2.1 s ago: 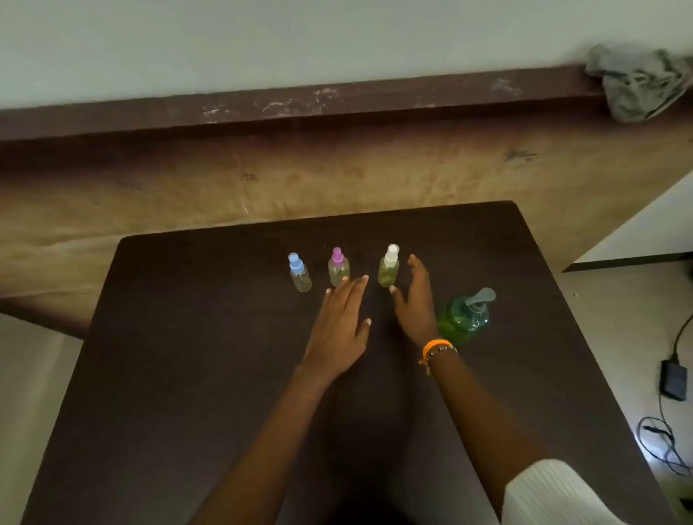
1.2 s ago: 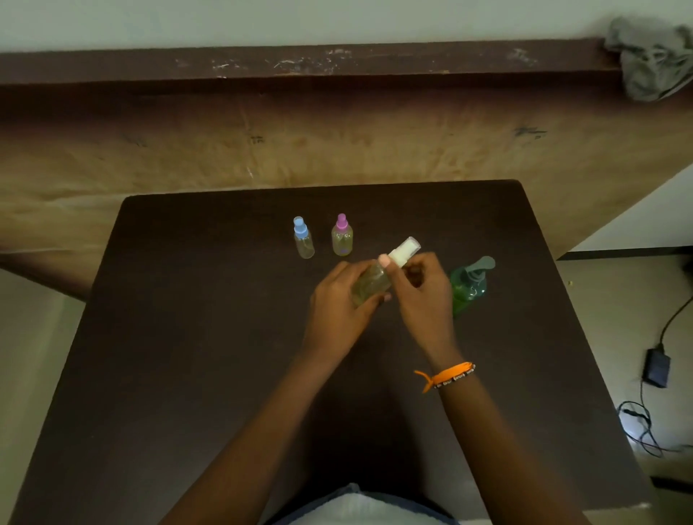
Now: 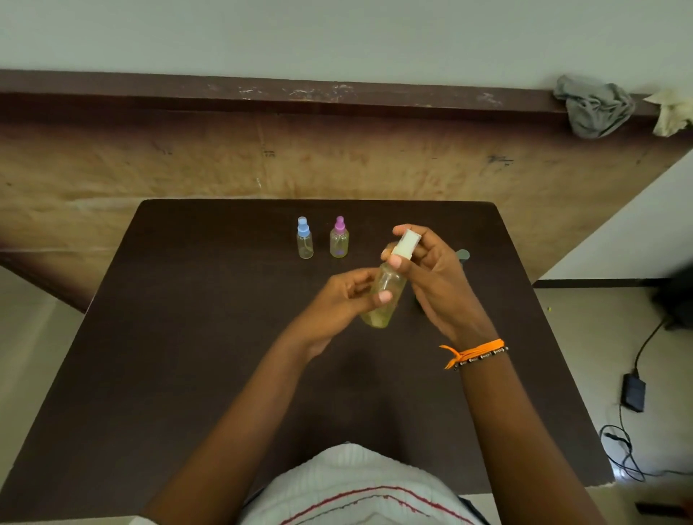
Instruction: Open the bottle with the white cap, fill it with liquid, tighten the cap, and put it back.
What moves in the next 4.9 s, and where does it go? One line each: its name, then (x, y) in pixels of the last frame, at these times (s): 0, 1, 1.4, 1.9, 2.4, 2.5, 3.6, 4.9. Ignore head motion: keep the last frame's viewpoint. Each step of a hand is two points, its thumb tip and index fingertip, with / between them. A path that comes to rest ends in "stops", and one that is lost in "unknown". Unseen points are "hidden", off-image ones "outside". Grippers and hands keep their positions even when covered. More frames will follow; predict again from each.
small clear bottle: (384, 296) (376, 265) (395, 292) (386, 306) (392, 321) (394, 324) (398, 328) (388, 319)
white spray cap with tube: (406, 246) (406, 231) (420, 230) (466, 210) (486, 291) (480, 311) (468, 321) (468, 321)
green pump bottle: (462, 258) (462, 258) (462, 258) (462, 258) (462, 258) (462, 258) (462, 258) (419, 327)
left hand: (392, 294)/(399, 273) (396, 279)/(375, 254) (398, 293)/(405, 274) (393, 313)/(396, 290) (397, 327)/(396, 305) (399, 330)/(397, 309) (403, 333)/(404, 314) (395, 335)/(394, 307)
right hand: (388, 258)/(392, 230) (383, 241)/(395, 234) (411, 244)/(407, 229) (454, 221)/(461, 193) (479, 298)/(481, 290) (474, 315)/(475, 313) (475, 319)/(475, 320) (392, 346)/(421, 316)

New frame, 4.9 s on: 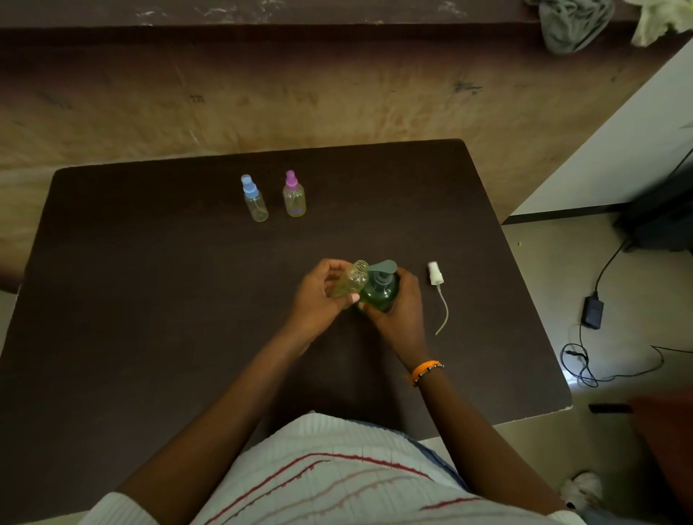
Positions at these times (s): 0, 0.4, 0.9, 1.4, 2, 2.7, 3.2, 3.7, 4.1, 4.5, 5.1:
right hand: (358, 307)/(387, 273) (378, 267)/(407, 244) (377, 227)/(361, 256) (370, 228)/(360, 255) (376, 234)/(368, 254) (362, 232)/(356, 255) stops

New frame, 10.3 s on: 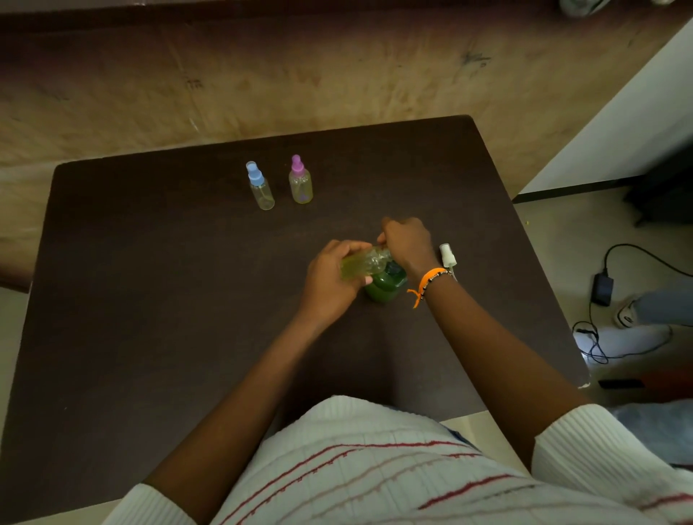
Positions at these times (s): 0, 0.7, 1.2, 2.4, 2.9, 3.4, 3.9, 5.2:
right hand: (385, 223)/(377, 241) (371, 224)/(366, 238) (382, 222)/(372, 242) (380, 230)/(371, 241) (383, 229)/(371, 237) (394, 229)/(377, 233) (394, 217)/(375, 238) (396, 231)/(377, 237)

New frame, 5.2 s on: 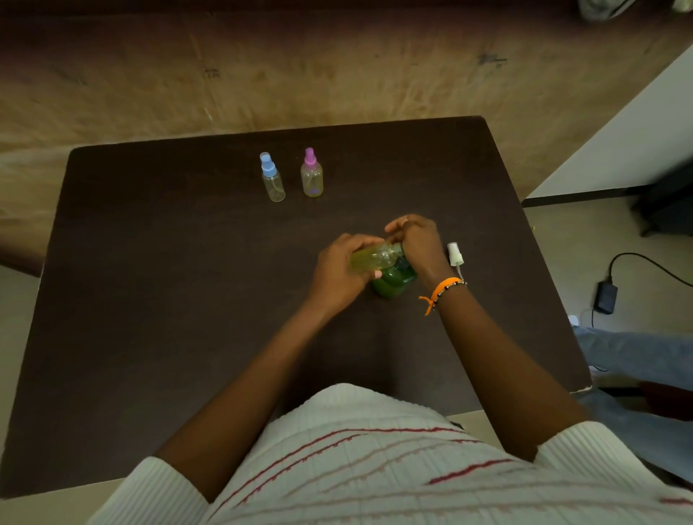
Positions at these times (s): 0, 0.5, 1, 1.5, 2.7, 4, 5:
right hand: (406, 227)/(387, 232) (387, 208)/(379, 238) (395, 218)/(386, 234) (404, 211)/(389, 233) (408, 175)/(387, 221) (406, 173)/(392, 215) (403, 176)/(394, 220)

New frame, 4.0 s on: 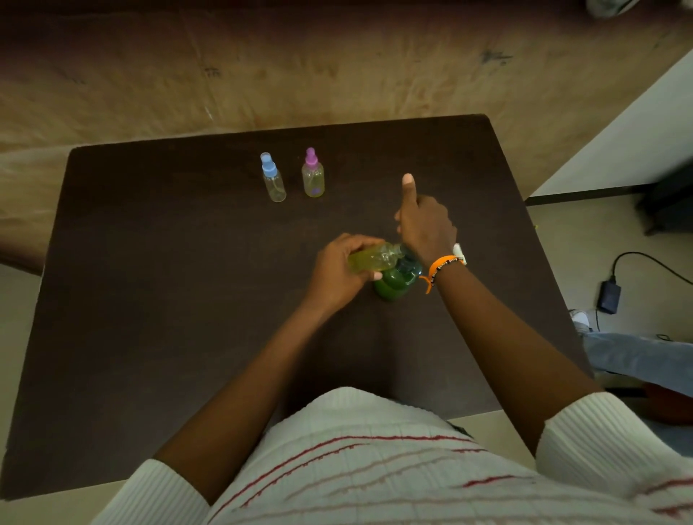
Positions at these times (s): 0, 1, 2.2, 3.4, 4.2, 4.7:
right hand: (409, 174)/(394, 216) (406, 177)/(396, 221) (403, 184)/(401, 219) (403, 185)/(400, 217) (405, 189)/(403, 222) (395, 194)/(389, 227)

